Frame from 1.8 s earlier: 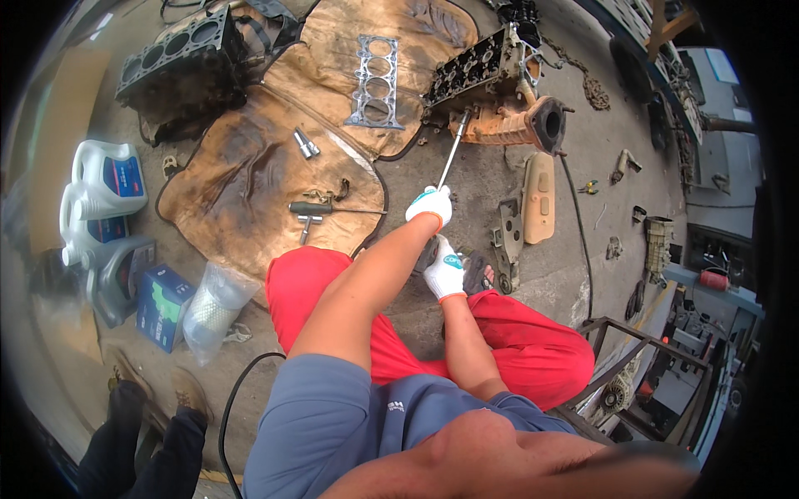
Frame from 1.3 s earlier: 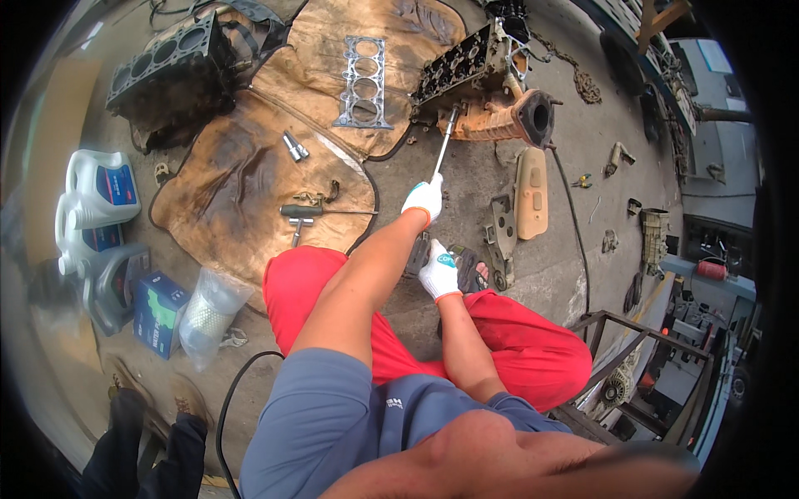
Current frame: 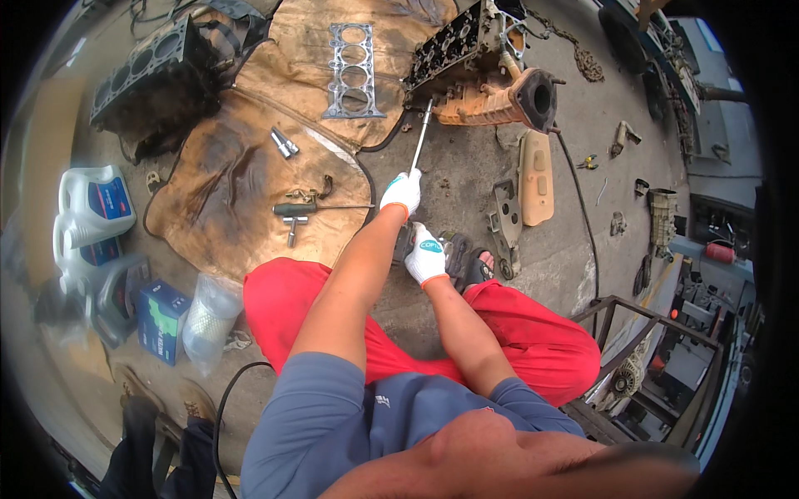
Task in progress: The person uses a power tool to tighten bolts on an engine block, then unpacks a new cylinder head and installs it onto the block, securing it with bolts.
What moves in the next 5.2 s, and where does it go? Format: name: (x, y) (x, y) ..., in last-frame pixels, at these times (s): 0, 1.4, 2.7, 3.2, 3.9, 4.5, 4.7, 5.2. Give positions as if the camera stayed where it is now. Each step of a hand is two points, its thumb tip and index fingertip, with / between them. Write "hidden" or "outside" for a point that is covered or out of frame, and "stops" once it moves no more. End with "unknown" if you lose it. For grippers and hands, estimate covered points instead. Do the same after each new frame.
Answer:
cordless impact wrench with long socket extension: (404, 240) (417, 230) (414, 237) (415, 238) (414, 240) (460, 245) (488, 253) (448, 267)
left hand: (416, 168)/(410, 183) (421, 158)/(421, 176) (421, 167)/(412, 180) (423, 166)/(414, 180) (421, 171)/(413, 184) (446, 171)/(454, 183) (471, 181)/(474, 191) (458, 215)/(455, 218)
right hand: (415, 249)/(415, 226) (410, 240)/(420, 219) (420, 247)/(420, 236) (415, 248)/(421, 236) (405, 251)/(420, 228) (469, 281)/(475, 247) (497, 286)/(499, 250) (468, 273)/(467, 257)

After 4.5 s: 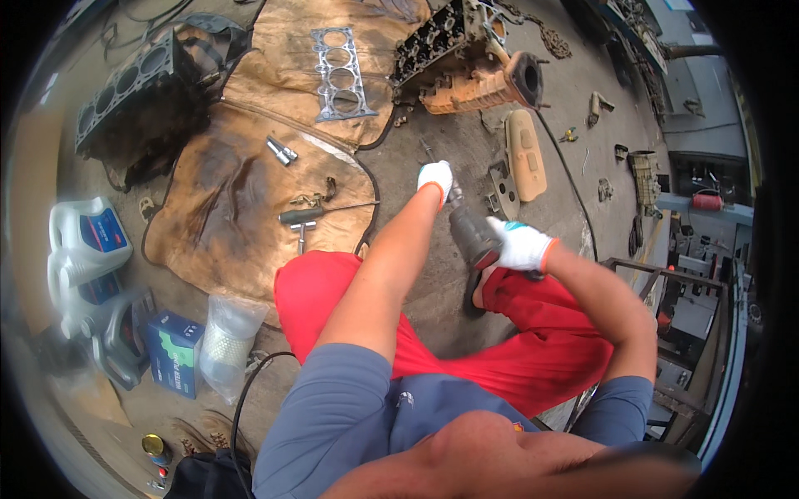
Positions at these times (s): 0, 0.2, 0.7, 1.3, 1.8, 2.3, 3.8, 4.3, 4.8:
cordless impact wrench with long socket extension: (469, 230) (497, 234) (458, 254) (443, 233) (434, 231) (433, 234) (400, 237) (403, 237) (434, 260)
left hand: (444, 162)/(453, 173) (469, 168)/(473, 178) (461, 203)/(458, 206) (439, 183)/(431, 199) (433, 171)/(429, 188) (430, 174)/(426, 188) (393, 194)/(377, 184) (392, 177)/(384, 180) (428, 196)/(425, 212)
right hand: (487, 261)/(486, 228) (513, 262)/(508, 228) (478, 257)/(474, 242) (457, 248)/(455, 236) (446, 224)/(446, 221) (447, 228)/(448, 220) (438, 229)/(434, 230) (435, 231)/(432, 230) (455, 261)/(448, 236)

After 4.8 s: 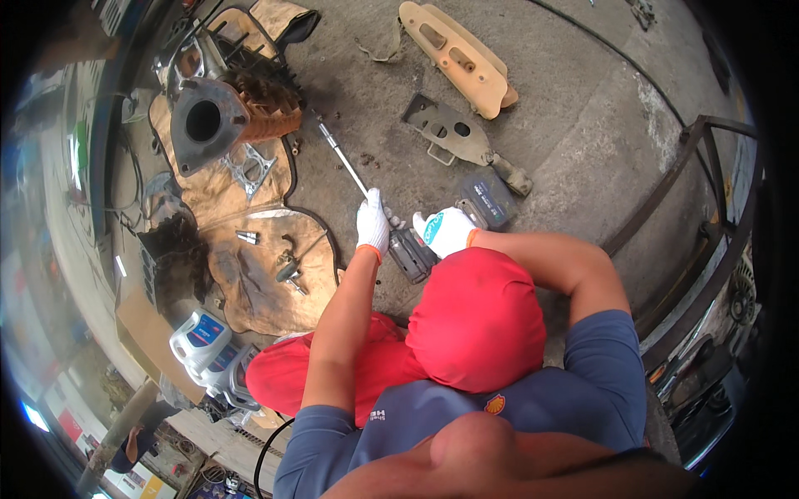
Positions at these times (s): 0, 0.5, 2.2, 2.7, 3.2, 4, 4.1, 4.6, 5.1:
cordless impact wrench with long socket extension: (409, 252) (397, 239) (405, 214) (407, 218) (409, 222) (424, 232) (421, 233) (401, 235) (399, 234)
left hand: (371, 189)/(381, 202) (354, 172)/(366, 188) (348, 155)/(376, 172) (344, 155)/(374, 173) (342, 155)/(369, 171) (362, 156)/(381, 172) (352, 158)/(373, 172) (323, 162)/(352, 180) (315, 161)/(345, 179)
right hand: (434, 242)/(420, 213) (419, 222)/(411, 200) (420, 196)/(421, 193) (426, 201)/(424, 196) (430, 204)/(423, 195) (446, 233)/(431, 191) (450, 227)/(425, 188) (431, 220)/(405, 188) (427, 221)/(403, 187)

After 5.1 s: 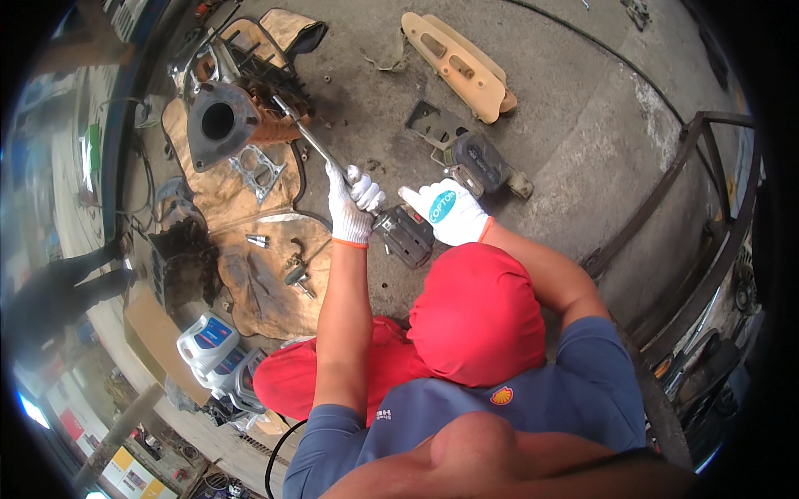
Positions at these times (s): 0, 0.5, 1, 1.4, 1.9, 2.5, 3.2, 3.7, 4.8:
cordless impact wrench with long socket extension: (403, 235) (417, 228) (426, 220) (411, 226) (398, 241) (388, 246) (394, 250) (412, 264) (383, 262)
left hand: (323, 164)/(351, 181) (333, 152)/(361, 167) (339, 145)/(364, 159) (332, 156)/(360, 170) (323, 158)/(349, 176) (320, 163)/(343, 182) (314, 160)/(343, 176) (350, 170)/(370, 191) (296, 171)/(325, 181)
right hand: (430, 223)/(407, 190) (442, 206)/(417, 180) (444, 194)/(425, 177) (426, 201)/(412, 184) (421, 221)/(408, 207) (413, 231)/(405, 221) (424, 240)/(412, 223) (432, 262)/(415, 226) (396, 267)/(376, 225)

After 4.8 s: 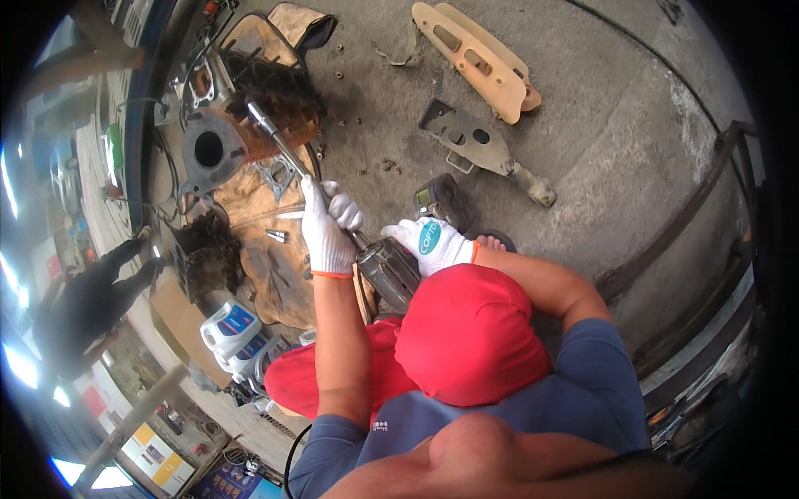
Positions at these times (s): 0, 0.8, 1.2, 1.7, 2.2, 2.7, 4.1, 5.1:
cordless impact wrench with long socket extension: (390, 271) (390, 268) (391, 274) (402, 276) (429, 262) (444, 221) (417, 216) (417, 216)
left hand: (300, 179)/(329, 190) (303, 166)/(331, 180) (299, 170)/(330, 184) (307, 170)/(338, 183) (389, 169)/(402, 180) (358, 282)/(355, 276) (311, 492)/(330, 476) outside
right hand: (405, 274)/(386, 231) (399, 272)/(393, 243) (406, 264)/(394, 247) (417, 278)/(393, 240) (452, 267)/(434, 220) (483, 217)/(459, 173) (366, 475)/(396, 442) (287, 453)/(295, 435)

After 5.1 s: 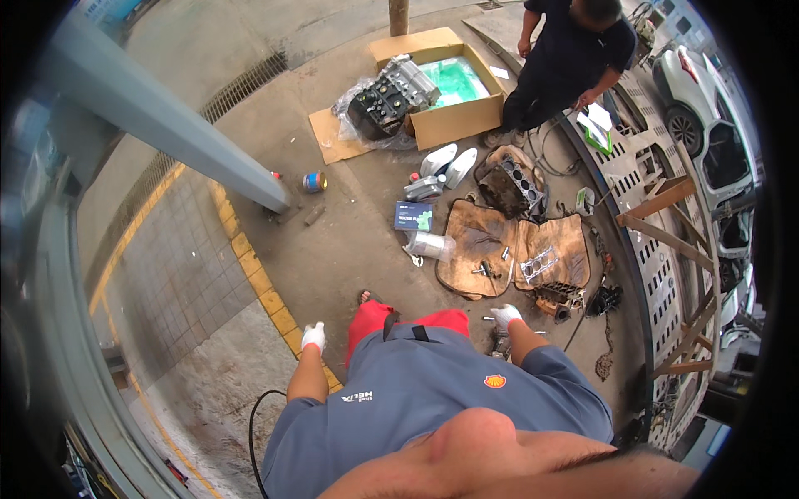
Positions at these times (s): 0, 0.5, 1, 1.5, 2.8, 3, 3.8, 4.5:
new engine with silver valve cover and black block: (392, 97) (392, 97) (392, 97) (392, 97) (392, 97) (392, 97) (396, 103) (348, 118)
left hand: (322, 322)/(315, 324) (297, 271)/(295, 276) (284, 201)/(283, 209) (288, 143)/(287, 151) (397, 55)/(394, 57) (407, 58)/(403, 58) (411, 61)/(408, 63) (340, 71)/(346, 65)
right hand: (491, 309)/(494, 313) (442, 257)/(453, 265) (406, 185)/(412, 194) (422, 190)/(424, 200) (417, 127)/(420, 135) (444, 109)/(446, 113) (438, 102)/(440, 107) (385, 110)/(390, 114)

